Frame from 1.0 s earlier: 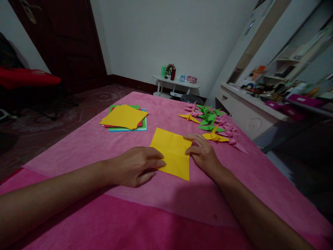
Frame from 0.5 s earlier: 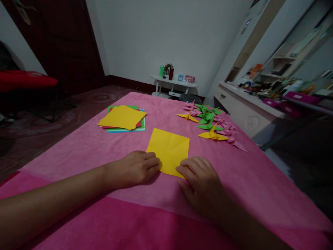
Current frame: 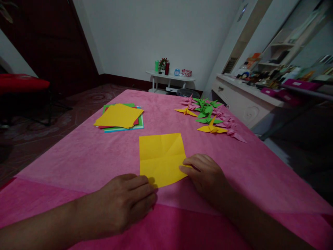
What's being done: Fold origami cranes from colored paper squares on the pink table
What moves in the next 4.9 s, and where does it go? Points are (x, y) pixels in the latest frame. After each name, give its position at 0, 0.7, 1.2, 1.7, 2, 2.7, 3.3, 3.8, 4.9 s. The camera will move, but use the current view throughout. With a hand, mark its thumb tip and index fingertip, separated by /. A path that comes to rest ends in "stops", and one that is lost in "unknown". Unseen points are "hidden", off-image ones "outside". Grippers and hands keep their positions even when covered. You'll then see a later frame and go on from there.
left hand: (152, 204)/(159, 198) (135, 203)/(147, 197) (137, 204)/(147, 198) (137, 201)/(148, 194) (141, 192)/(150, 185) unknown
right hand: (187, 170)/(181, 170) (185, 172)/(178, 170) (173, 167)/(167, 169) (170, 174)/(168, 177) (175, 169)/(171, 173) (176, 169)/(171, 171) (169, 186)/(167, 171) (168, 179)/(165, 170) (174, 145)/(174, 140)

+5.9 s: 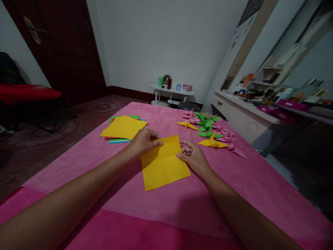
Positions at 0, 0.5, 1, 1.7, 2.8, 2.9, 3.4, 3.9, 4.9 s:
creased yellow paper square: (164, 161) (165, 164) (167, 161) (171, 156) (172, 169) (172, 169) (171, 172) (173, 176) (169, 157)
left hand: (163, 143)/(160, 144) (164, 151)/(162, 148) (163, 153)/(161, 149) (166, 148)/(161, 147) (165, 153)/(170, 151) (166, 153)/(168, 154) (168, 153)/(168, 153) (166, 162)/(171, 160) (161, 150)/(163, 142)
right hand: (177, 155)/(178, 143) (176, 153)/(175, 145) (178, 153)/(178, 146) (183, 147)/(186, 138) (179, 150)/(179, 149) (179, 151)/(178, 149) (179, 153)/(177, 152) (178, 153)/(178, 152) (187, 144)/(186, 142)

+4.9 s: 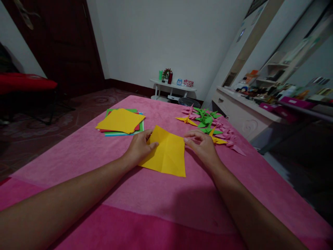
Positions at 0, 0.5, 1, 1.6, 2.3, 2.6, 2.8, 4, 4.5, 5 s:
creased yellow paper square: (166, 151) (164, 151) (164, 151) (167, 152) (171, 141) (171, 143) (169, 140) (166, 152) (163, 146) (163, 146)
right hand: (185, 139)/(184, 137) (176, 162)/(169, 160) (177, 158)/(170, 158) (188, 140)/(189, 134) (178, 144)/(178, 136) (176, 144)/(178, 136) unknown

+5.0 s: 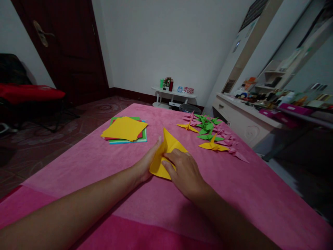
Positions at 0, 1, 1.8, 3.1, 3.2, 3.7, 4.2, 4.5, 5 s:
creased yellow paper square: (165, 154) (165, 154) (166, 154) (164, 166) (164, 166) (163, 166) (165, 170) stops
right hand: (165, 161)/(163, 159) (185, 144)/(185, 147) (184, 146)/(189, 151) (181, 155)/(182, 157) (180, 155)/(182, 156) (180, 158)/(180, 158) (185, 157)/(182, 154) (187, 158)/(181, 156) (187, 155)/(182, 154)

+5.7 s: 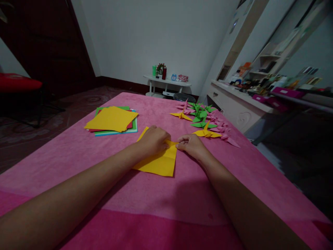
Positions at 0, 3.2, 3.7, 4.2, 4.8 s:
creased yellow paper square: (156, 157) hidden (172, 152) (173, 160) (171, 147)
right hand: (177, 146)/(176, 145) (196, 154)/(195, 145) (189, 162)/(182, 165) (187, 173)/(185, 177) (187, 149)/(184, 155)

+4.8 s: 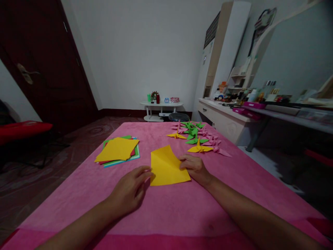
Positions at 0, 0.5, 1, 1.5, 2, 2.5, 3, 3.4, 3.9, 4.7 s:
creased yellow paper square: (168, 167) (169, 164) (167, 164) (163, 166) (161, 167) (162, 170) (161, 171) (162, 169) (165, 168) (167, 166)
left hand: (147, 184)/(155, 175) (152, 176)/(163, 174) (159, 187)/(162, 186) (161, 187)/(163, 185) (160, 187)/(162, 184) (159, 187)/(160, 185) (159, 195)/(158, 193) (157, 192)/(157, 191) (154, 188)/(156, 186) (154, 170)/(153, 159)
right hand: (181, 167)/(180, 172) (184, 162)/(185, 166) (185, 161)/(184, 166) (184, 163)/(179, 159) (173, 182)/(168, 181) (177, 176)/(172, 179) (177, 180)/(172, 182) (176, 182)/(173, 184) (176, 182)/(172, 184) (174, 183)/(167, 181)

